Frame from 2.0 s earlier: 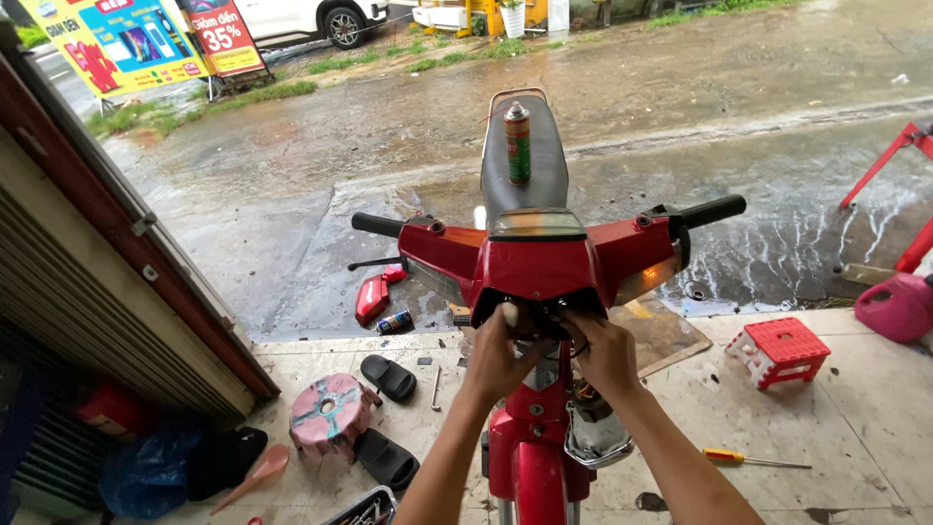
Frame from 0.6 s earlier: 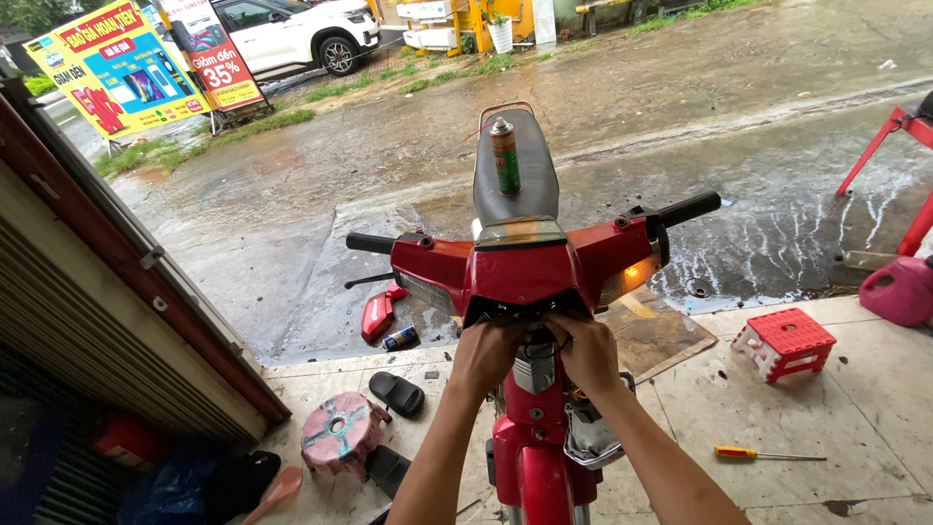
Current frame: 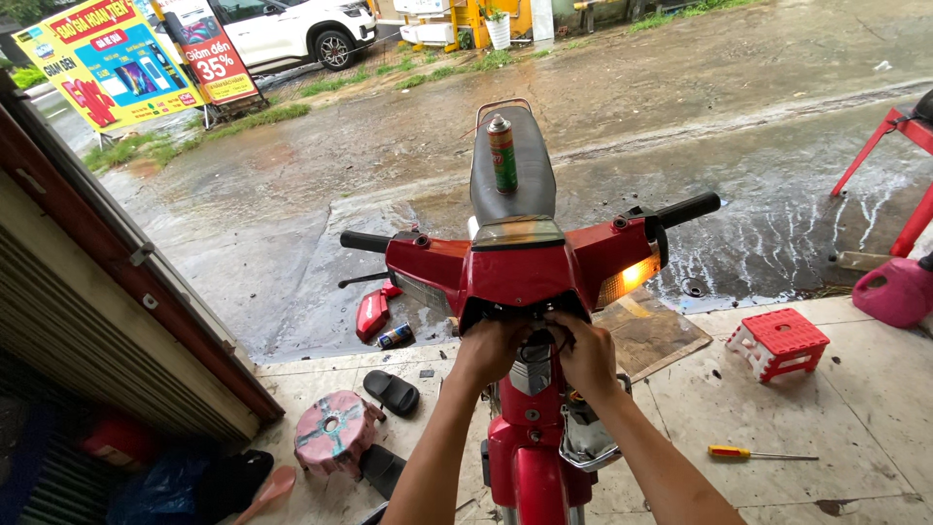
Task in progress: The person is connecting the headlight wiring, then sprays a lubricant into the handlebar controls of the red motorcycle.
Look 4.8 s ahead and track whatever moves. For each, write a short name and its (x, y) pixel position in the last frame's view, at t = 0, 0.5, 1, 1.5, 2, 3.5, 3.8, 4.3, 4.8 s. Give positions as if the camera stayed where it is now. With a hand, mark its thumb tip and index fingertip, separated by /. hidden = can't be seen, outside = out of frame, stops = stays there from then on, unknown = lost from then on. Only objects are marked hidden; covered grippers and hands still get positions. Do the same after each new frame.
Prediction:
headlight wiring bundle: (531, 321) (532, 322) (532, 322) (541, 321) stops
right hand: (554, 329)/(546, 320) (558, 342)/(546, 328) (552, 337)/(536, 320) (603, 310)/(594, 302) (583, 212)/(638, 223) (603, 210)/(635, 220) (605, 210)/(636, 218) (607, 208)/(634, 218) (605, 212)/(624, 221)

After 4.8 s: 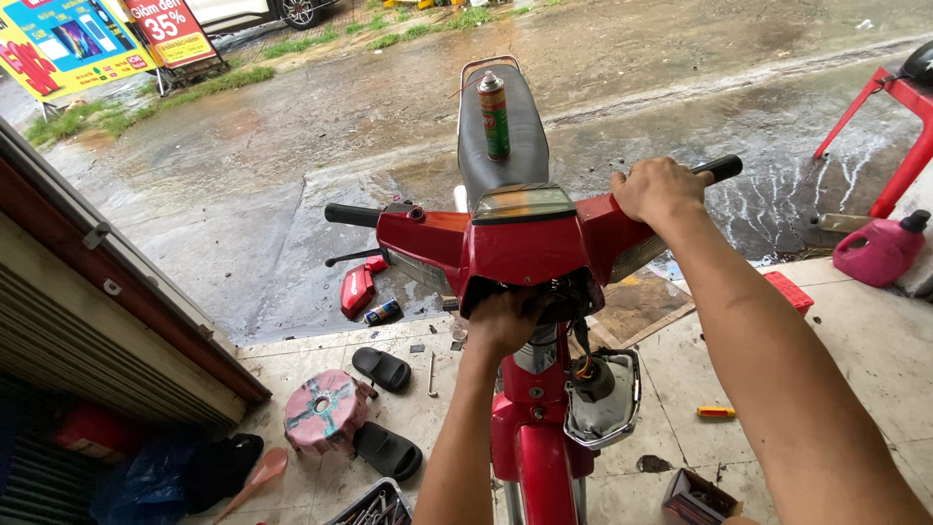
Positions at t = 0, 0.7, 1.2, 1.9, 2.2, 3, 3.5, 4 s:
left hand: (548, 302)/(548, 301) (566, 304)/(551, 292) (567, 302)/(553, 294) (560, 309)/(548, 302) stops

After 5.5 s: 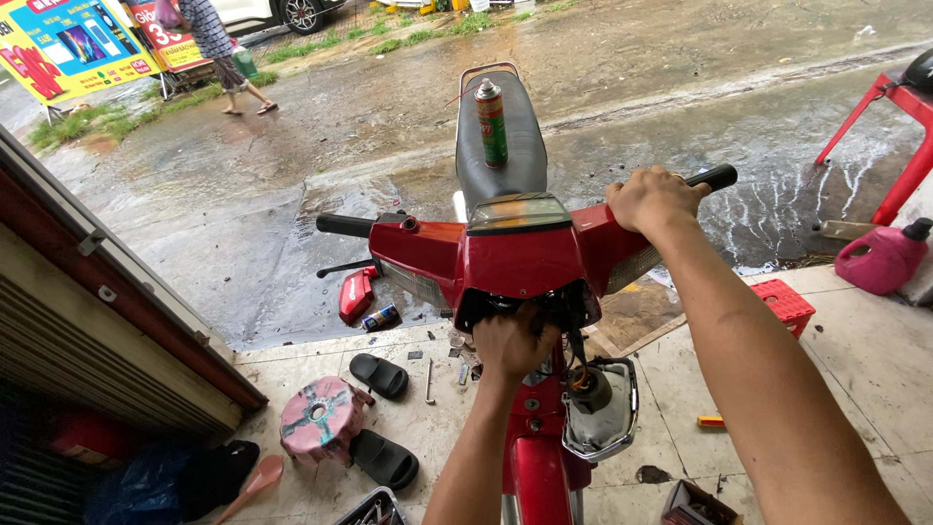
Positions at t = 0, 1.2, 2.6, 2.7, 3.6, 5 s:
headlight wiring bundle: (550, 311) (550, 312) (542, 318) (541, 318) (525, 320) (505, 311)
left hand: (552, 327)/(537, 326) (552, 330)/(537, 328) (557, 340)/(537, 315) (552, 345)/(535, 318) (543, 340)/(540, 319) (486, 325)/(493, 324)
right hand: (618, 190)/(637, 190) (620, 192)/(638, 192) (621, 192)/(637, 192) (622, 194)/(637, 194) (551, 341)/(538, 314) (501, 344)/(515, 327)

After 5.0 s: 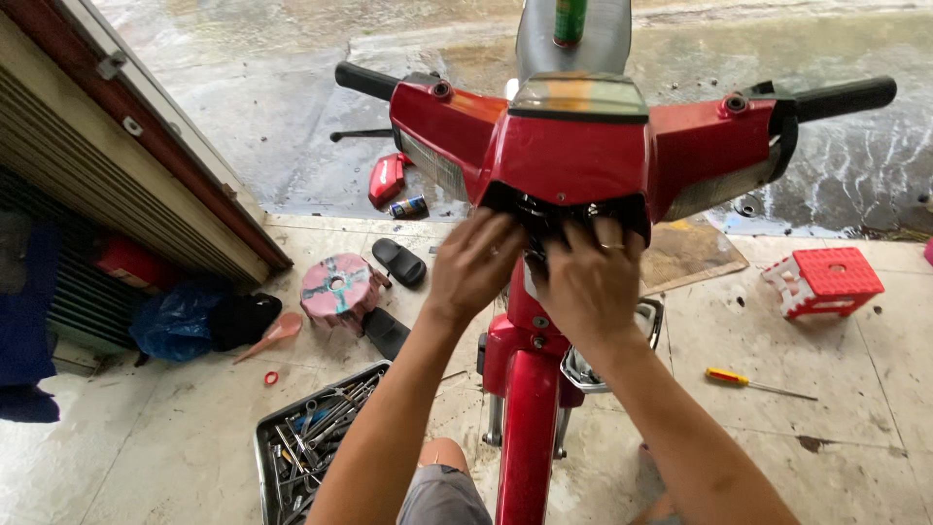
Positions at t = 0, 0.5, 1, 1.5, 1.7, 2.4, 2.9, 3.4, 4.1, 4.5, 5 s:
red motorcycle handlebar: (571, 155) (564, 163) (549, 165) (541, 161) (540, 162) (547, 164) (551, 167) (565, 164) stops
headlight wiring bundle: (545, 227) (562, 228) (599, 251) (603, 265) (603, 262) (568, 231) (550, 236) (545, 235) (550, 240) stops
left hand: (519, 240)/(528, 240) (494, 116)/(496, 110) (482, 116)/(490, 106) (476, 116)/(486, 104) (473, 115)/(485, 105) (481, 113)/(490, 100) (479, 117)/(488, 106) (483, 117)/(493, 105) (481, 118)/(492, 104) (483, 122)/(490, 112) (485, 125)/(492, 115)
right hand: (531, 265)/(552, 248) (514, 229)/(505, 221) (505, 217)/(516, 234) (507, 231)/(519, 244) (511, 230)/(514, 244) (507, 284)/(502, 253) (533, 268)/(536, 256) (524, 265)/(525, 256) (576, 291)/(600, 266) (582, 291)/(602, 271) (630, 314)/(655, 299)

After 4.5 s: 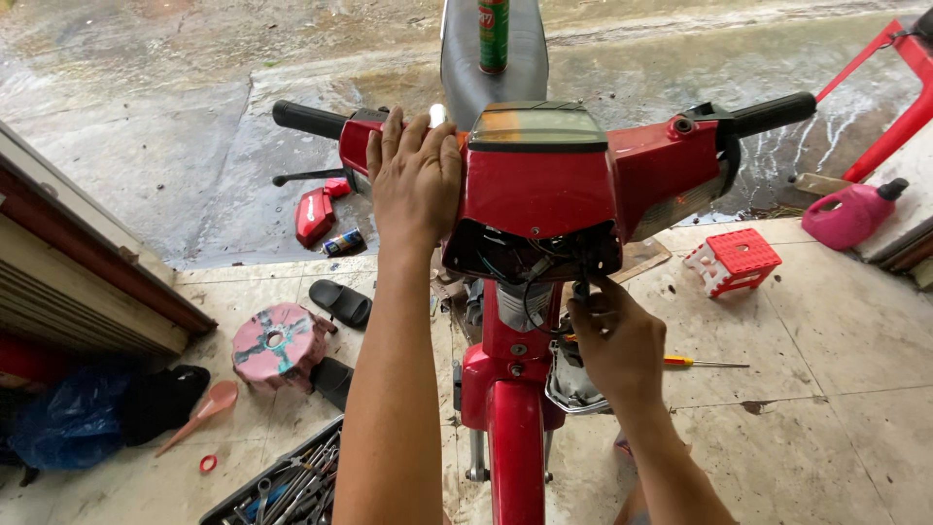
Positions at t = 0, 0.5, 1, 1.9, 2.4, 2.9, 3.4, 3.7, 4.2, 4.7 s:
chrome-rimmed headlight unit: (580, 372) (580, 372) (583, 356) (571, 406) (558, 394) (533, 373) (533, 393) (532, 385) (540, 389) (548, 385)
red motorcycle handlebar: (535, 185) (535, 187) (533, 184) (567, 189) (567, 189) (567, 189) (567, 189) (567, 189) (567, 189) (528, 186)
headlight wiring bundle: (547, 262) (544, 262) (544, 262) (557, 262) (543, 250) (546, 245) (534, 246) (529, 244) (553, 262) (553, 262)
left hand: (452, 147)/(454, 136) (453, 150)/(454, 138) (474, 151)/(456, 130) (605, 315)/(588, 304) (575, 279)/(577, 312) (547, 230)/(554, 271) (543, 287)/(550, 269) (534, 280)/(545, 267) (490, 155)/(499, 177) (437, 124)/(411, 128)
right hand: (574, 310)/(589, 286) (622, 325)/(642, 306) (646, 345)/(592, 344) (599, 455)/(632, 399) (583, 465)/(625, 393) (566, 450)/(616, 376) (580, 469)/(613, 391) (583, 450)/(608, 383) (640, 410)/(572, 386) (647, 392)/(591, 387)

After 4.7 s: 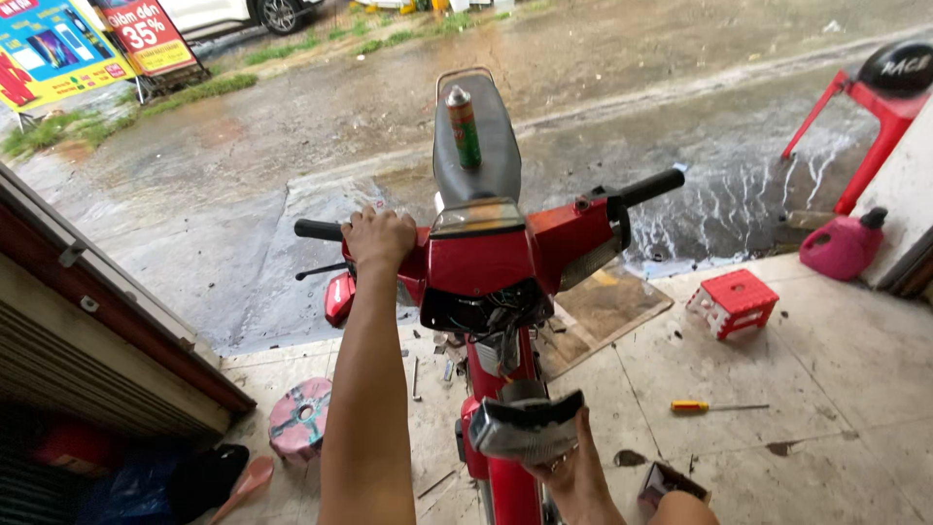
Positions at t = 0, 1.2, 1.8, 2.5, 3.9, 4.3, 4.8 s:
chrome-rimmed headlight unit: (526, 424) (521, 407) (526, 405) (535, 439) (544, 427) (537, 426) (532, 416)
left hand: (407, 222)/(392, 225) (394, 220)/(379, 220) (387, 216)/(363, 225) (498, 370)/(497, 354) (541, 303)/(510, 321) (522, 311)/(512, 306) (508, 294)/(503, 296)
right hand: (588, 415)/(554, 419) (582, 400)/(555, 402) (588, 395)/(559, 395) (581, 426)/(579, 410) (616, 407)/(561, 397) (606, 409)/(555, 392) (598, 399)/(571, 394)

